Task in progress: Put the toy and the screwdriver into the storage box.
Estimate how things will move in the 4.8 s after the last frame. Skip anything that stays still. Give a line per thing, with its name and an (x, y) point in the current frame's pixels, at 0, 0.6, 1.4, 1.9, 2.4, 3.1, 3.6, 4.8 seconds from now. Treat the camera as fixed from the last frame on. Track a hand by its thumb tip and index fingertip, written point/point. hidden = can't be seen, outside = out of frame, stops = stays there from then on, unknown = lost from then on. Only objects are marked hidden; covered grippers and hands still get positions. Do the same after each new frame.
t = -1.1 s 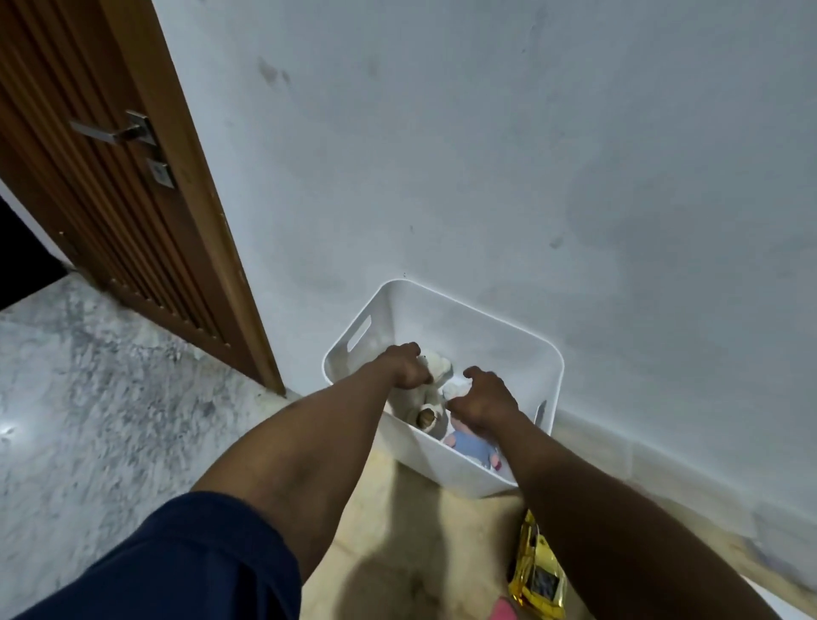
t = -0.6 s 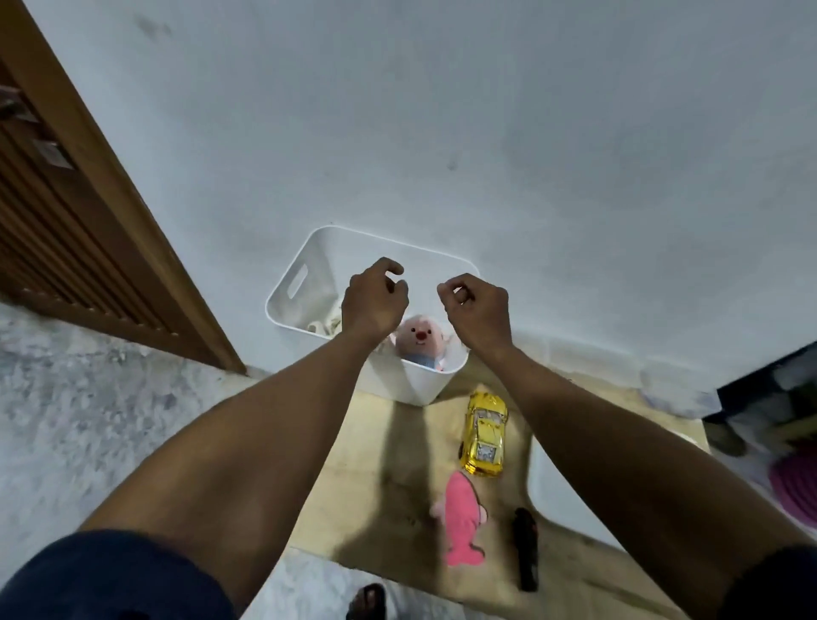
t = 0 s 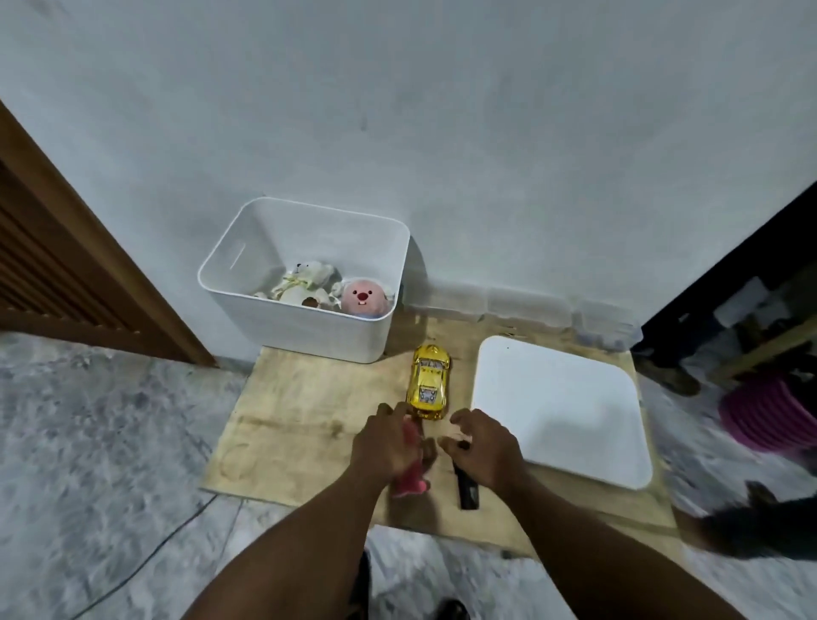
pink plush fish: (410, 463) (393, 426) (315, 262) (314, 286) (301, 285) (301, 285) (301, 285) hidden
black screwdriver: (467, 479) (464, 421) (347, 271) (331, 297) (338, 299) (349, 300) (349, 300) hidden
white storage box lid: (562, 409) (562, 409) (562, 409) (562, 409) (562, 409) (564, 403) (567, 410) (317, 221)
left hand: (423, 437)/(413, 415) (414, 427)/(400, 403) (312, 261)/(311, 231) (310, 286)/(301, 254) (395, 231)/(397, 225) (509, 379)/(484, 377) (494, 378)/(481, 379) (223, 189)/(230, 189)
right hand: (439, 440)/(450, 422) (444, 430)/(450, 402) (332, 271)/(346, 256) (322, 289)/(346, 276) (430, 220)/(425, 214) (613, 401)/(637, 394) (618, 400)/(641, 407) (398, 222)/(418, 228)

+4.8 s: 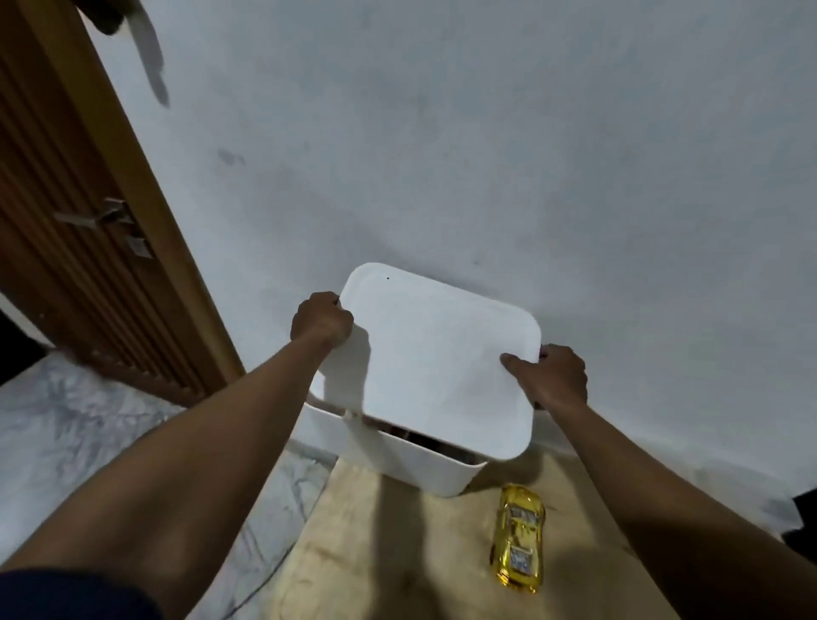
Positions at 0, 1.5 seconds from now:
white storage box lid: (428, 360) (409, 381)
left hand: (338, 312)/(342, 310) (330, 342)/(342, 334)
right hand: (502, 357)/(522, 363) (477, 376)/(509, 364)

